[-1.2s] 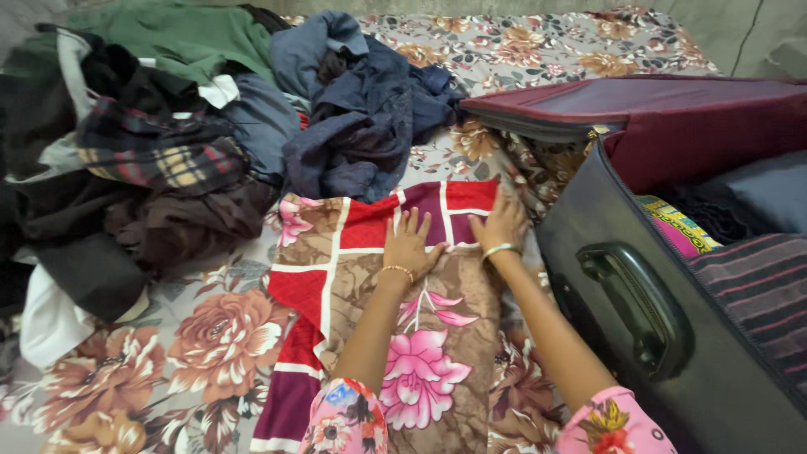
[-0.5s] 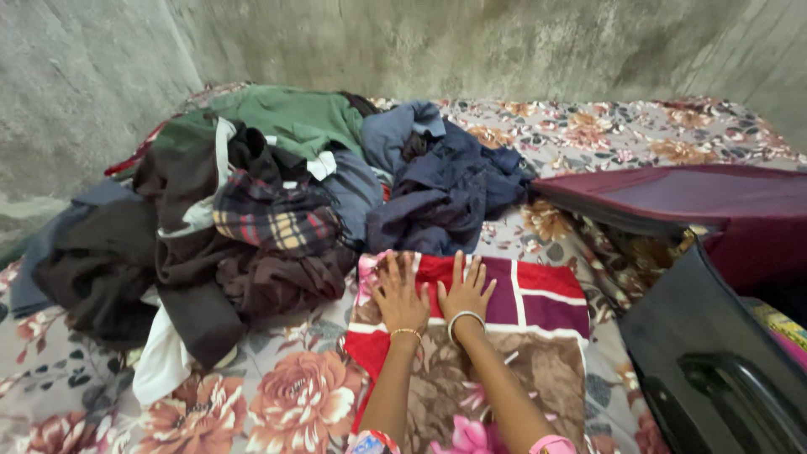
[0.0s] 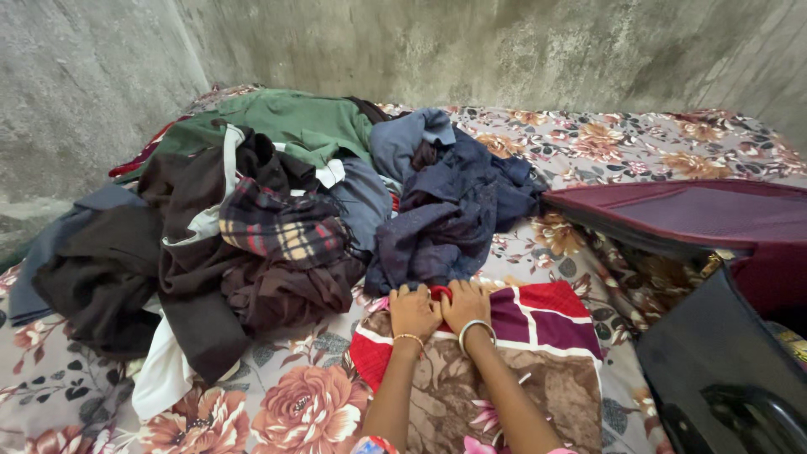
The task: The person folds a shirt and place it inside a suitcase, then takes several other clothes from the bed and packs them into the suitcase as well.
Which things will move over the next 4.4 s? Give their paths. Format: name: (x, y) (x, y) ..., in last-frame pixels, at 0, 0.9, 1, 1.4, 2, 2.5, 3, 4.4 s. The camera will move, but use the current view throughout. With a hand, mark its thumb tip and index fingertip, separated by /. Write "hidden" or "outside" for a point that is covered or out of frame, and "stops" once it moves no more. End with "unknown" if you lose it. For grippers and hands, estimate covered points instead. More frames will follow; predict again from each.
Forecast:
red, purple and brown floral cloth: (485, 385) (477, 363) (477, 363) (477, 363) (474, 378) (483, 398) (484, 388) (491, 448)
navy blue garment: (451, 217) (439, 182) (444, 188) (448, 153) (447, 180) (447, 180) (437, 182) (439, 206)
left hand: (435, 303)/(426, 301) (394, 222)/(390, 204) (398, 221)/(398, 216) (413, 186)/(381, 138) (399, 286)/(405, 266) (394, 287)/(393, 284) (403, 292)/(399, 274) outside
right hand: (444, 296)/(452, 291) (430, 208)/(448, 205) (427, 219)/(447, 210) (410, 173)/(424, 143) (430, 273)/(431, 271) (415, 289)/(418, 281) (409, 249)/(420, 223) outside/(383, 436)

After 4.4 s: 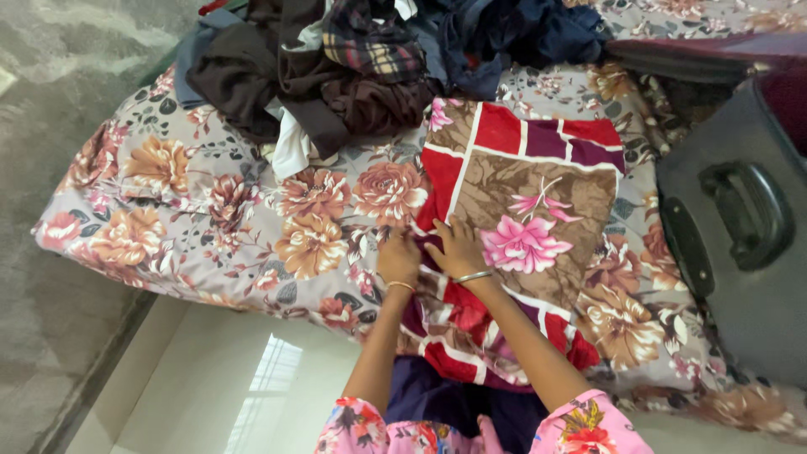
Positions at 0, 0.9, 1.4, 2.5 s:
red, purple and brown floral cloth: (514, 233) (512, 238) (509, 246) (492, 255)
left hand: (409, 235)/(406, 232) (401, 293)/(398, 294) (400, 317)/(394, 326) (520, 312)/(510, 275)
right hand: (427, 246)/(438, 219) (402, 335)/(417, 291) (420, 339)/(418, 330) (533, 359)/(546, 344)

